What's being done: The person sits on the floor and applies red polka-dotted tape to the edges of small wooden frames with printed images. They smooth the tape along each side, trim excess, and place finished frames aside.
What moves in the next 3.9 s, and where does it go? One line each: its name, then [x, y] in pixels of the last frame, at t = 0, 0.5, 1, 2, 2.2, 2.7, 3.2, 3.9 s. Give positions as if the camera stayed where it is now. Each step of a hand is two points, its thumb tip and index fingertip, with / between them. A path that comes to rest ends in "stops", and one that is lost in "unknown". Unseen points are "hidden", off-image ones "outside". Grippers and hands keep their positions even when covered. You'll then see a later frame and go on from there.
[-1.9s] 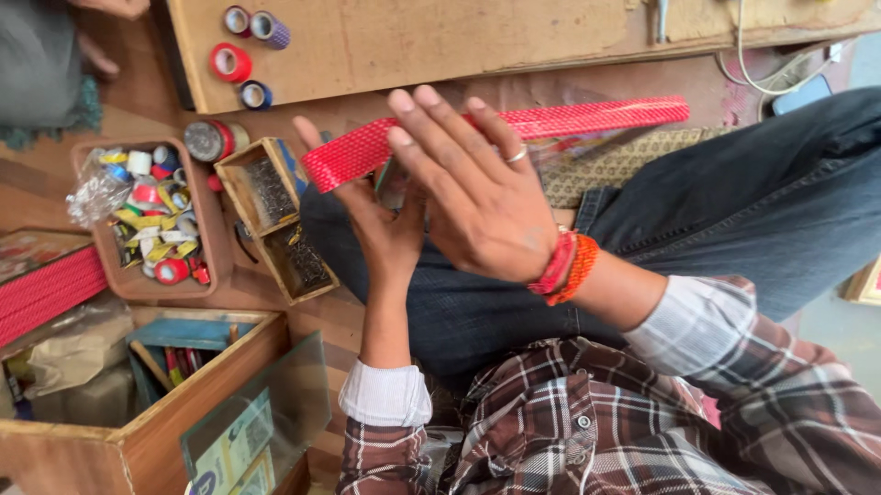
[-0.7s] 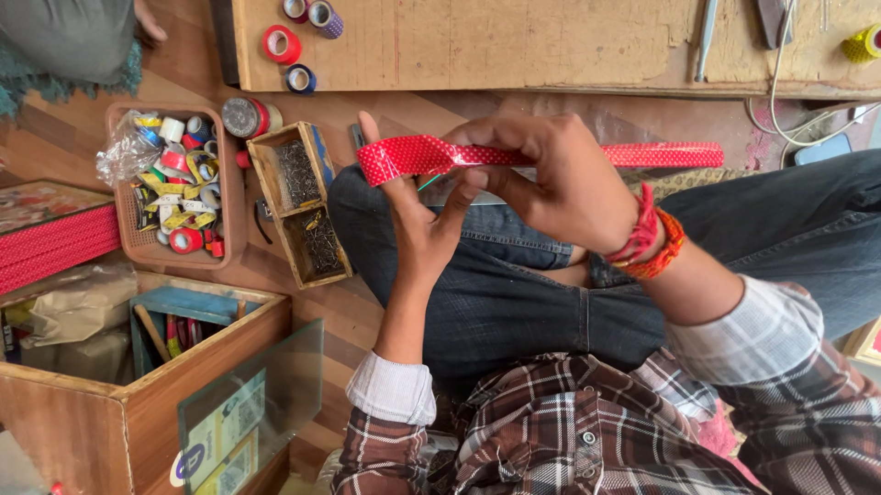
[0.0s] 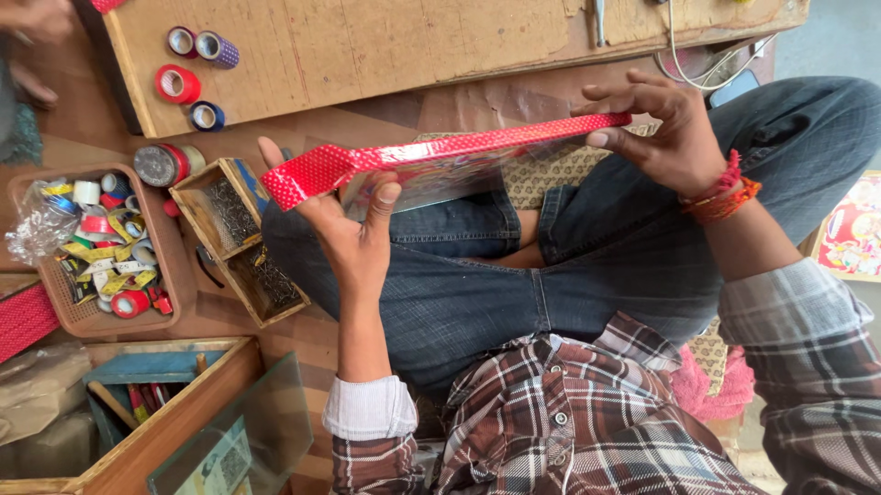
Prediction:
wooden picture frame with deity print: [468, 165] [403, 163] [367, 182] [338, 193] [340, 194] [416, 166] [495, 144] [484, 144]
red polka-dot tape roll: [289, 186] [211, 199] [182, 198] [171, 211] [174, 212] outside [413, 5] [265, 33]
left hand: [393, 182]/[260, 153] [293, 189]/[229, 156] [252, 207]/[207, 164] [246, 225]/[190, 173] [250, 225]/[190, 175] [286, 186]/outside [515, 123]/[408, 15] [339, 52]/[326, 32]
right hand: [590, 142]/[590, 119] [596, 120]/[587, 90] [523, 190]/[545, 148] [482, 187]/[508, 148] [496, 195]/[535, 151] [563, 199]/[575, 109] [506, 159]/[509, 125] [539, 137]/[556, 98]

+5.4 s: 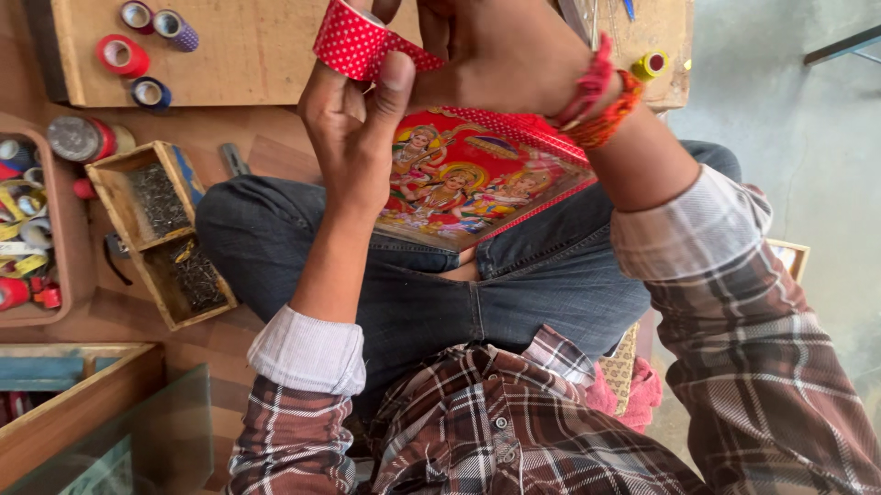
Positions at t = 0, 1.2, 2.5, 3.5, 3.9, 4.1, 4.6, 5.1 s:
wooden picture frame with deity print: [475, 179] [535, 184] [475, 224] [485, 204] [486, 204] [487, 202] [486, 204] [461, 174]
red polka-dot tape roll: [351, 41] [337, 85] [315, 184] [314, 154] [311, 156] [313, 155] [313, 156] [323, 109]
thin glass cutting strip: hidden hidden hidden [539, 124] [568, 107] [562, 145] [542, 94] hidden
left hand: [398, 67]/[392, 44] [394, 92]/[350, 37] [390, 177]/[320, 112] [392, 157]/[328, 91] [389, 158]/[327, 92] [391, 158]/[324, 92] [389, 159]/[323, 92] [395, 112]/[336, 55]
right hand: [397, 100]/[400, 24] [426, 152]/[404, 89] unknown

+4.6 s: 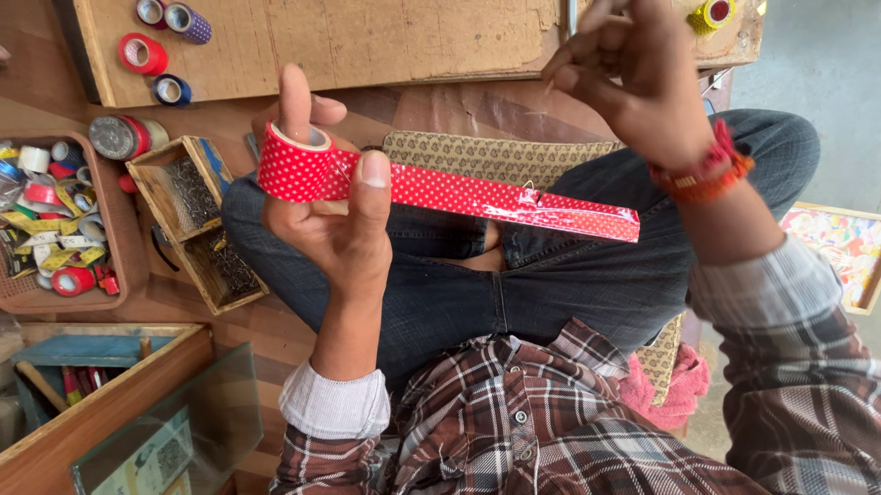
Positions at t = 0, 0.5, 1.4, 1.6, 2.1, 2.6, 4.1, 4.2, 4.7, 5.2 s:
wooden picture frame with deity print: [489, 203] [463, 170] [495, 181] [500, 181] [449, 187] [447, 203] [466, 217] [438, 227] [405, 254] [390, 258]
red polka-dot tape roll: [296, 162] [306, 109] [310, 112] [315, 110] [312, 140] [315, 144] [352, 306] [363, 330] [270, 357] [233, 346]
thin glass cutting strip: [567, 62] hidden hidden hidden [535, 10] stops
left hand: [378, 161]/[304, 90] [385, 106]/[316, 46] [392, 106]/[321, 45] [394, 108]/[330, 46] [388, 128]/[314, 76] [314, 173]/[310, 82] [475, 294]/[395, 221] [472, 306]/[386, 238] [420, 331]/[344, 289] [373, 335]/[278, 271]
right hand: [560, 84]/[578, 34] [582, 181]/[595, 149] [593, 210]/[597, 171] [596, 204]/[612, 166] [507, 197]/[501, 145] [406, 187]/[379, 127] [566, 223]/[593, 202] [551, 239]/[572, 213] [507, 272]/[532, 255] [487, 275]/[513, 280]

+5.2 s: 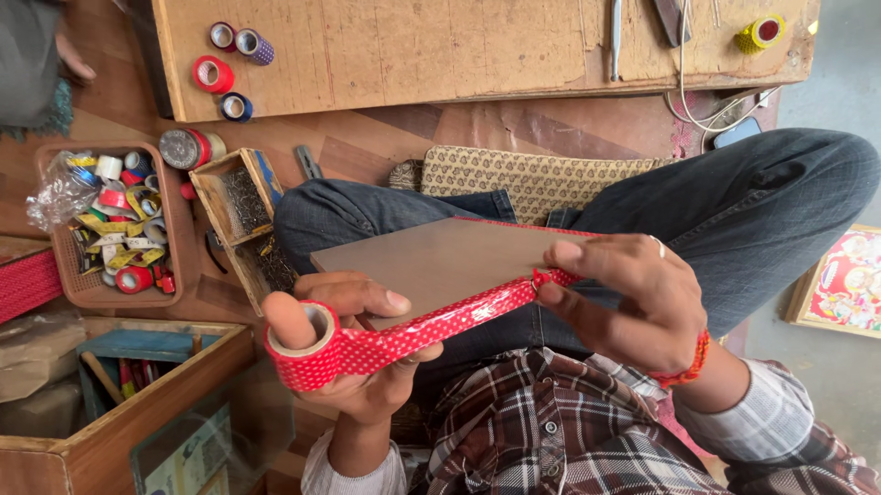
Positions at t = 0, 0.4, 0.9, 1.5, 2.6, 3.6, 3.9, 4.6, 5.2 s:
wooden picture frame with deity print: [447, 268] [438, 272] [443, 273] [473, 273] [519, 159] [524, 168] [526, 167] [512, 173] [511, 175]
red polka-dot tape roll: [306, 345] [306, 347] [322, 345] [348, 323] [320, 75] [333, 91] [338, 92] [347, 82] [351, 77]
left hand: [433, 341]/[346, 277] [424, 352]/[318, 277] [444, 351]/[324, 271] [484, 335]/[413, 254] [342, 84]/[327, 41] [371, 92]/[368, 77] [376, 91]/[373, 77] [390, 90]/[346, 49] [387, 90]/[358, 46]
right hand: [537, 289]/[565, 294] [538, 286]/[561, 260] [546, 309]/[545, 277] [568, 301]/[564, 266] [623, 175]/[622, 163] [631, 186]/[629, 166] [631, 189]/[630, 166] [694, 131]/[687, 104] [489, 132]/[493, 76]

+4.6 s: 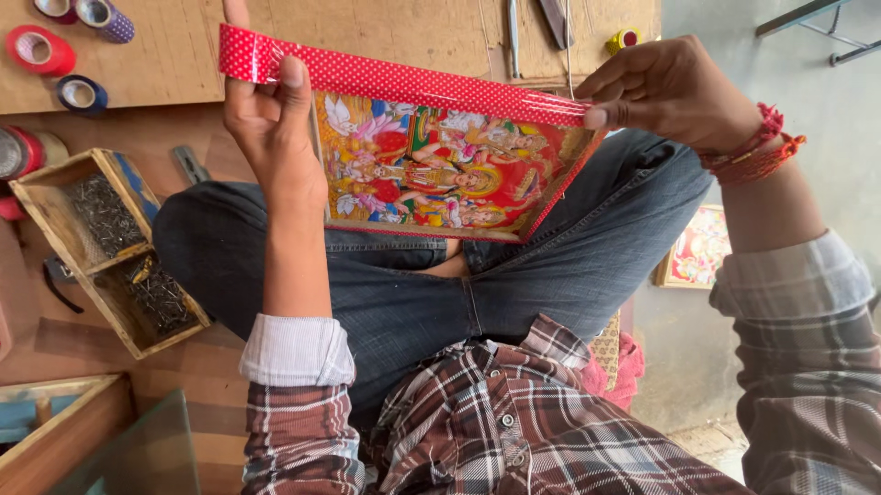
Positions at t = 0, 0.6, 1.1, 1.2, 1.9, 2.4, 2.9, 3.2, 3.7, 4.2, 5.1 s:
wooden picture frame with deity print: [440, 158] [437, 163] [441, 161] [439, 166] [476, 186] [435, 187] [489, 201] [468, 181] [420, 193] [465, 203] [469, 158]
red polka-dot tape roll: [248, 55] [250, 52] [241, 57] [233, 69] [237, 142] [234, 142] [235, 162] [253, 141] [254, 143] [242, 151] outside
left hand: [302, 66]/[242, 17] [296, 68]/[255, 18] [312, 72]/[228, 4] [311, 77]/[222, 17] [288, 123]/[224, 80] [289, 137]/[236, 89] [271, 149]/[235, 104] [237, 163]/[240, 99] [292, 133]/[244, 94] [291, 141]/[232, 90] [333, 44]/[285, 27]
right hand: [597, 115]/[586, 92] [412, 117]/[410, 61] [412, 87]/[439, 81] [420, 89]/[448, 89] [352, 195]/[303, 119] [581, 186]/[583, 145] [351, 200]/[322, 138] [333, 163]/[292, 119] [451, 184]/[409, 131] [593, 210]/[613, 187] [561, 153]/[562, 125]

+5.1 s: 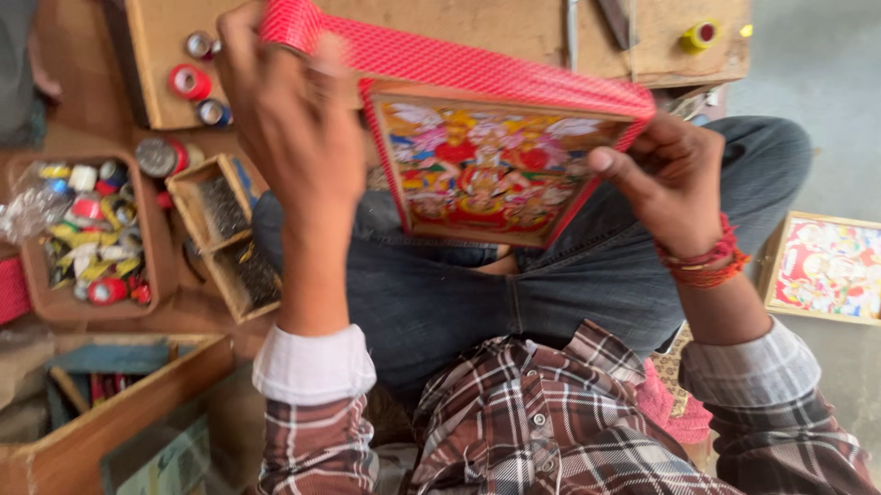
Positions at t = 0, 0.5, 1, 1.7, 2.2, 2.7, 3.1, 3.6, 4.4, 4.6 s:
wooden picture frame with deity print: [496, 154] [501, 155] [501, 161] [499, 155] [498, 158] [499, 174] [471, 180] [466, 171] [488, 248] [484, 265]
red polka-dot tape roll: [289, 25] [307, 60] [316, 67] [311, 61] [319, 54] [301, 84] [297, 98] [291, 112] [273, 220] [277, 246]
thin glass cutting strip: [536, 38] [536, 38] [536, 38] [536, 38] [536, 38] [536, 38] [536, 38] [536, 38] [536, 38] [512, 47]
left hand: [362, 57]/[338, 47] [390, 73]/[360, 42] [391, 74]/[371, 55] [388, 69]/[299, 33] [405, 71]/[343, 25] [390, 86]/[280, 35] [381, 92]/[274, 53] [370, 104]/[274, 59] [356, 212]/[258, 164] [357, 247]/[264, 194]
right hand: [596, 150]/[599, 122] [608, 147]/[621, 129] [676, 78]/[663, 72] [548, 118]/[524, 33] [490, 77]/[500, 65] [508, 111]/[526, 112] [476, 137]/[452, 70] [488, 163]/[457, 103] [577, 66]/[588, 34] [538, 67]/[550, 6]

